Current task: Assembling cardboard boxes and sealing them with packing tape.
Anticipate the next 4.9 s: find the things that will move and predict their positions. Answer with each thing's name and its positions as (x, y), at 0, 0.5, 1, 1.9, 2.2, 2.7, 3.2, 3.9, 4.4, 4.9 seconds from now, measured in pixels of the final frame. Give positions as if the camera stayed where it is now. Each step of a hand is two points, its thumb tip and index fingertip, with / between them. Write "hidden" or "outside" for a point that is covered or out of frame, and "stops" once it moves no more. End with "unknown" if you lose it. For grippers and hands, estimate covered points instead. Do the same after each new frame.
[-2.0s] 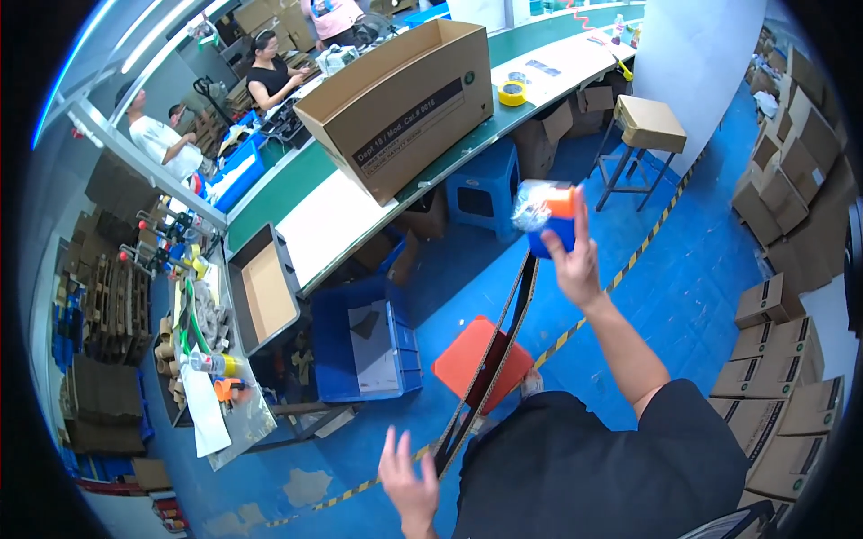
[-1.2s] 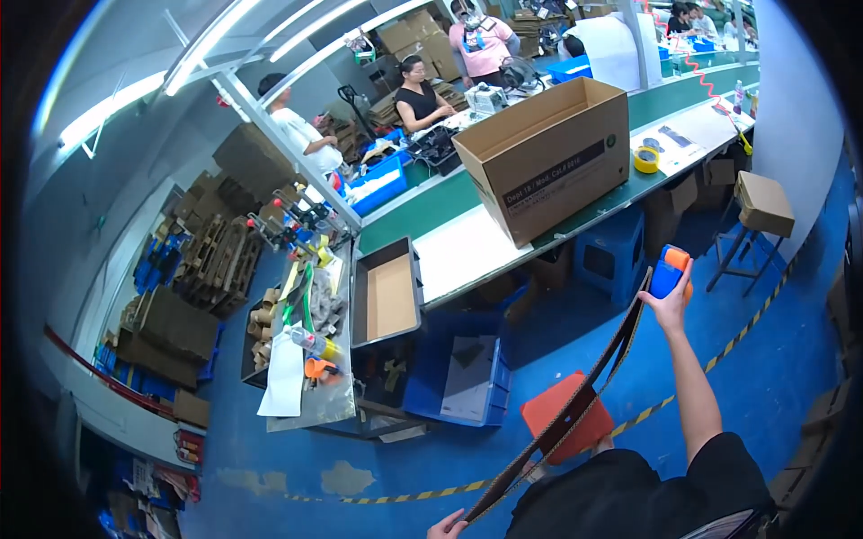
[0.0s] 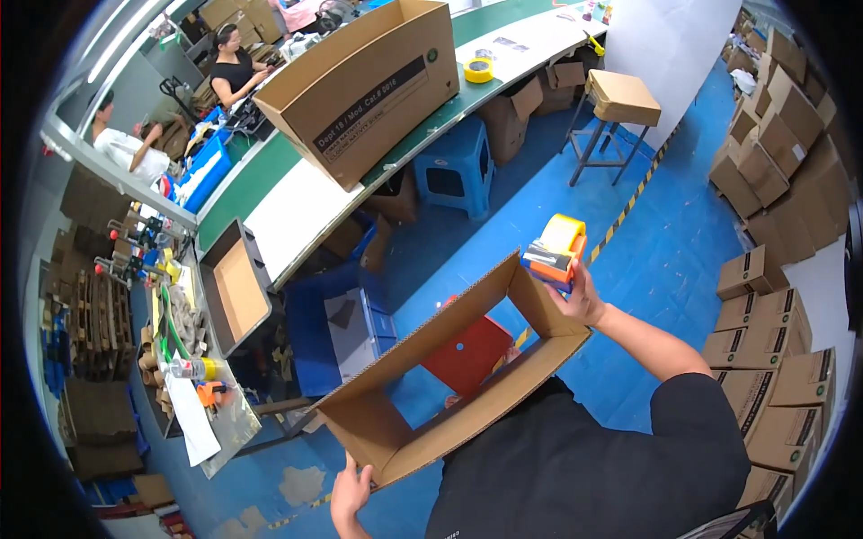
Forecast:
long brown cardboard box: (452, 367) (454, 396) (447, 393) (420, 373) (429, 379) (417, 350) (400, 352) (418, 363) stops
blue and orange tape dispenser: (556, 252) (509, 319) (498, 324) (443, 284) (454, 316) (432, 273) (430, 287) (426, 334) (416, 335) (425, 335)
left hand: (367, 466)/(350, 450) (399, 450)/(381, 438) (372, 437)/(336, 419) (365, 449)/(337, 428) (358, 445)/(328, 425) (357, 450)/(328, 430) (511, 361)/(512, 326) (373, 483)/(357, 467) (356, 479)/(370, 466) (436, 480)/(419, 452)
right hand: (549, 288)/(574, 256) (534, 337)/(516, 346) (528, 343)/(512, 341) (475, 308)/(448, 281) (494, 330)/(461, 320) (470, 296)/(427, 267) (470, 310)/(426, 286) (456, 345)/(417, 328) stops

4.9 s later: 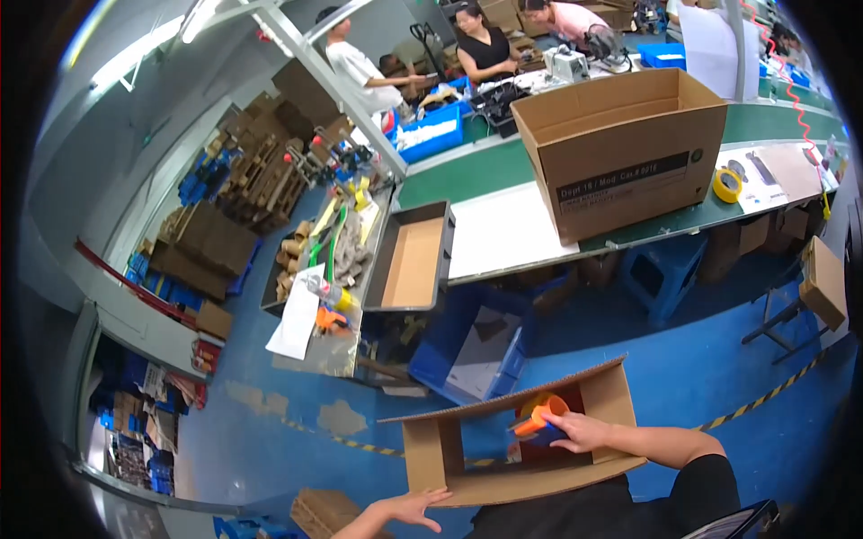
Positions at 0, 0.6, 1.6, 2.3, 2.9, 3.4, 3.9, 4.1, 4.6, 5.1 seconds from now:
long brown cardboard box: (515, 438) (512, 419) (516, 396) (548, 431) (548, 427) (544, 432) (631, 378) (750, 330) (837, 255) (835, 181)
blue and orange tape dispenser: (539, 419) (536, 422) (570, 347) (549, 330) (551, 339) (593, 293) (797, 371) hidden hidden hidden
left hand: (442, 520)/(452, 491) (443, 479)/(447, 471) (473, 475)/(449, 466) (487, 498)/(479, 490) (488, 488)/(481, 483) (470, 496)/(483, 487) (543, 475)/(550, 462) (710, 412)/(705, 404) (837, 251)/(840, 249) (820, 163)/(826, 158)
right hand: (552, 446)/(543, 412) (548, 445)/(533, 415) (577, 379)/(589, 322) (560, 357)/(543, 315) (562, 367)/(543, 324) (595, 330)/(601, 277) (782, 395)/(815, 367) unknown

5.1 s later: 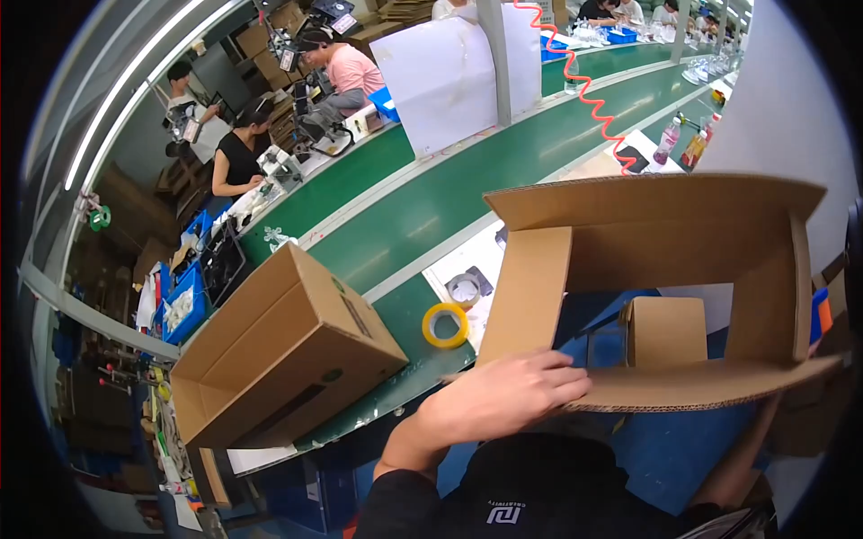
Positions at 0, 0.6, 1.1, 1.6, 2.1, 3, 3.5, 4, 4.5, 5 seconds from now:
long brown cardboard box: (654, 296) (532, 206) (511, 173) (543, 187) (540, 150) (496, 219) (501, 188) (529, 203) (515, 228) (536, 196)
blue and orange tape dispenser: (820, 317) (675, 122) (604, 165) (613, 176) (613, 176) (613, 176) (613, 176) (613, 176) (610, 199) (629, 122)
left hand: (554, 409)/(588, 382) (520, 255)/(528, 223) (446, 279)/(461, 244) (378, 282)/(395, 254) (391, 279)/(402, 252) (383, 274)/(347, 263) (382, 268)/(323, 255) (436, 220)/(414, 194) (393, 229)/(387, 207) (429, 219)/(419, 205)
right hand: (766, 320)/(793, 310) (646, 160)/(658, 143) (596, 175)/(602, 154) (666, 120)/(611, 130) (639, 124)/(607, 160) (509, 96)/(485, 68) (541, 167)/(502, 145) (571, 102)/(553, 85) (594, 220)/(607, 214) (629, 161)/(627, 147)

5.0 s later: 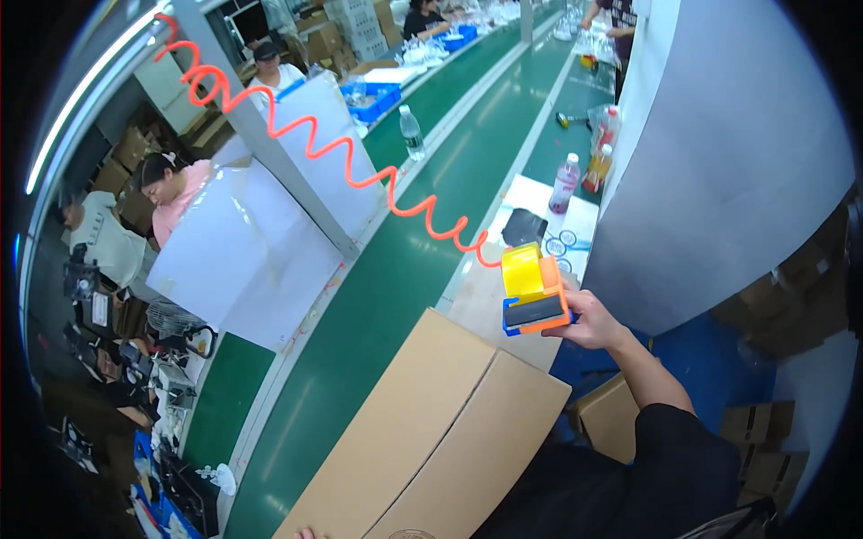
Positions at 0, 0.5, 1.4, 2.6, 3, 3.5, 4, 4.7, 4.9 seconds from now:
long brown cardboard box: (431, 438) (399, 481) (400, 491) stops
blue and orange tape dispenser: (534, 291) (415, 452) outside outside outside outside outside outside outside
left hand: outside/(320, 531) outside/(330, 525) (293, 517)/(284, 495) (282, 479)/(292, 484) (295, 486)/(295, 490) outside outside outside outside
right hand: (544, 340)/(535, 310) (450, 441)/(419, 431) (396, 508)/(384, 513) (312, 527)/(347, 509) (368, 534)/(369, 508) (329, 534)/(359, 519) outside/(390, 516) (297, 533)/(345, 512) (326, 538)/(360, 513)

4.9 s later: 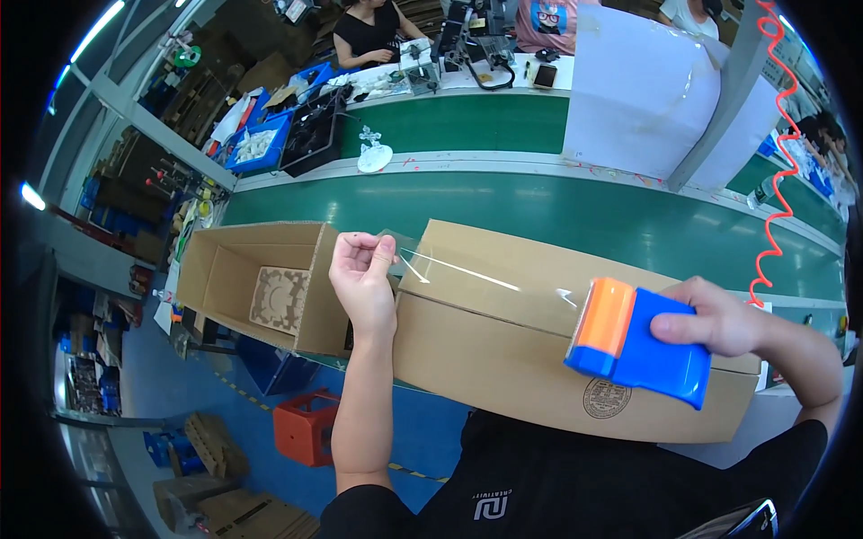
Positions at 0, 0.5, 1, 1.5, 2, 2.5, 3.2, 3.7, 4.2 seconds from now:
blue and orange tape dispenser: (638, 342) (612, 354) (594, 354) (588, 353) (584, 353) (701, 386) (781, 402) (774, 385) (762, 390)
left hand: (384, 236)/(373, 242) (376, 270)/(367, 271) (388, 279)/(381, 279) (424, 289)/(416, 289) (421, 271)/(415, 232) (460, 290)/(457, 233) (469, 291)/(449, 230) (468, 293)/(452, 240) (686, 418)/(713, 381)
right hand: (653, 325)/(643, 335) (612, 339)/(628, 344) (589, 338)/(613, 343) (586, 341)/(606, 347) (578, 342)/(595, 347) (715, 389)/(707, 373) (792, 407)/(788, 392) (784, 387)/(777, 380) (773, 393)/(765, 384)

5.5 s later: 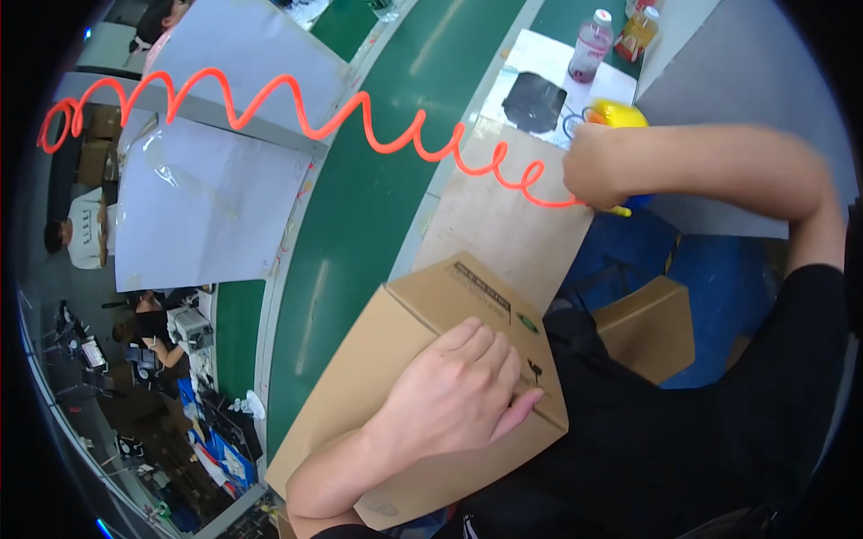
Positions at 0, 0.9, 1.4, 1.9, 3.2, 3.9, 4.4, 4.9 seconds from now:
long brown cardboard box: (425, 391) (398, 422) (398, 422) (398, 422) (411, 388) (424, 420) (433, 423) (446, 442)
blue and orange tape dispenser: (620, 141) (641, 433) (607, 454) (588, 472) (597, 434) (650, 355) (615, 363) (618, 358)
left hand: (527, 401)/(506, 358) (568, 524)/(610, 501) (570, 518)/(574, 502) (573, 445)/(551, 441) (425, 248)/(431, 244) (431, 299)/(418, 249) (426, 270)/(413, 269) (448, 304)/(459, 277)
right hand: (597, 229)/(602, 192) (622, 475)/(645, 448) (595, 487)/(622, 469) (599, 504)/(609, 457) (599, 439)/(608, 423) (641, 357)/(659, 357) (621, 363)/(628, 363) (627, 360)/(630, 356)

